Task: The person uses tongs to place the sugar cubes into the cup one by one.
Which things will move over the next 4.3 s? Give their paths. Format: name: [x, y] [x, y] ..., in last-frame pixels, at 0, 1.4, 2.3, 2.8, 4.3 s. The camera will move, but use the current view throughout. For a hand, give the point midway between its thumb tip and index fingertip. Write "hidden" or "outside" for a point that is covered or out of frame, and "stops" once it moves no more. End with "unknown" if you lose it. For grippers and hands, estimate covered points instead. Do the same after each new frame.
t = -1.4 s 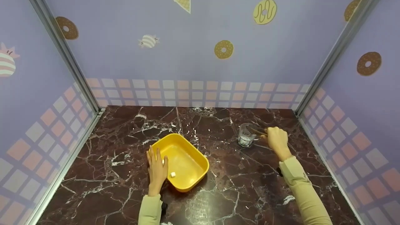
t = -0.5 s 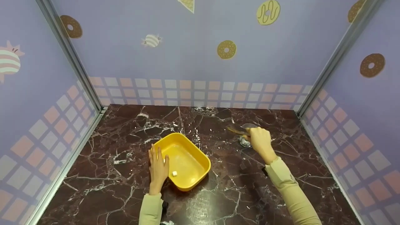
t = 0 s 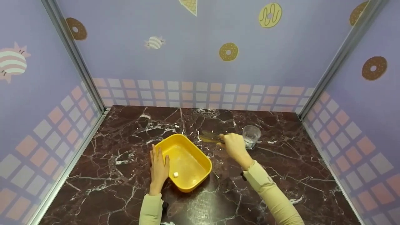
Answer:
wooden tongs: [214, 139] [176, 163] [175, 163] [180, 159] [251, 129]
white sugar cube: hidden [167, 162] [167, 161] [170, 158] [239, 122]
right hand: [217, 139] [181, 161] [183, 160] [187, 158] [254, 129]

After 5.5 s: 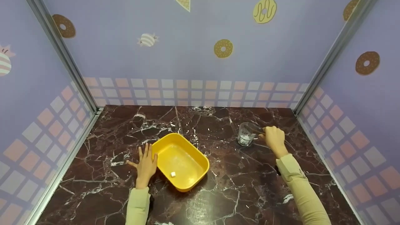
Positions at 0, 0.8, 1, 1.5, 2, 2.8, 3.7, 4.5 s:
wooden tongs: [258, 132] [243, 131] [228, 135] [194, 148] [184, 167] [181, 172] [182, 169] [201, 149]
white sugar cube: [173, 174] [173, 174] [173, 174] [173, 174] [173, 174] [173, 174] [172, 170] [191, 149]
right hand: [259, 132] [244, 132] [231, 135] [198, 147] [188, 165] [187, 170] [189, 168] [205, 150]

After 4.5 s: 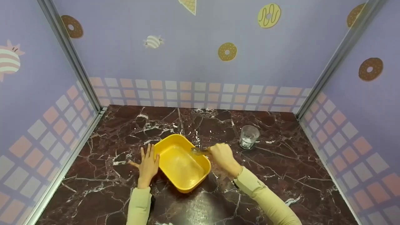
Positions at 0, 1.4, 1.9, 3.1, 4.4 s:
wooden tongs: [203, 151] [257, 135] [257, 136] [246, 134] [221, 154]
right hand: [207, 152] [258, 134] [260, 135] [248, 133] [222, 151]

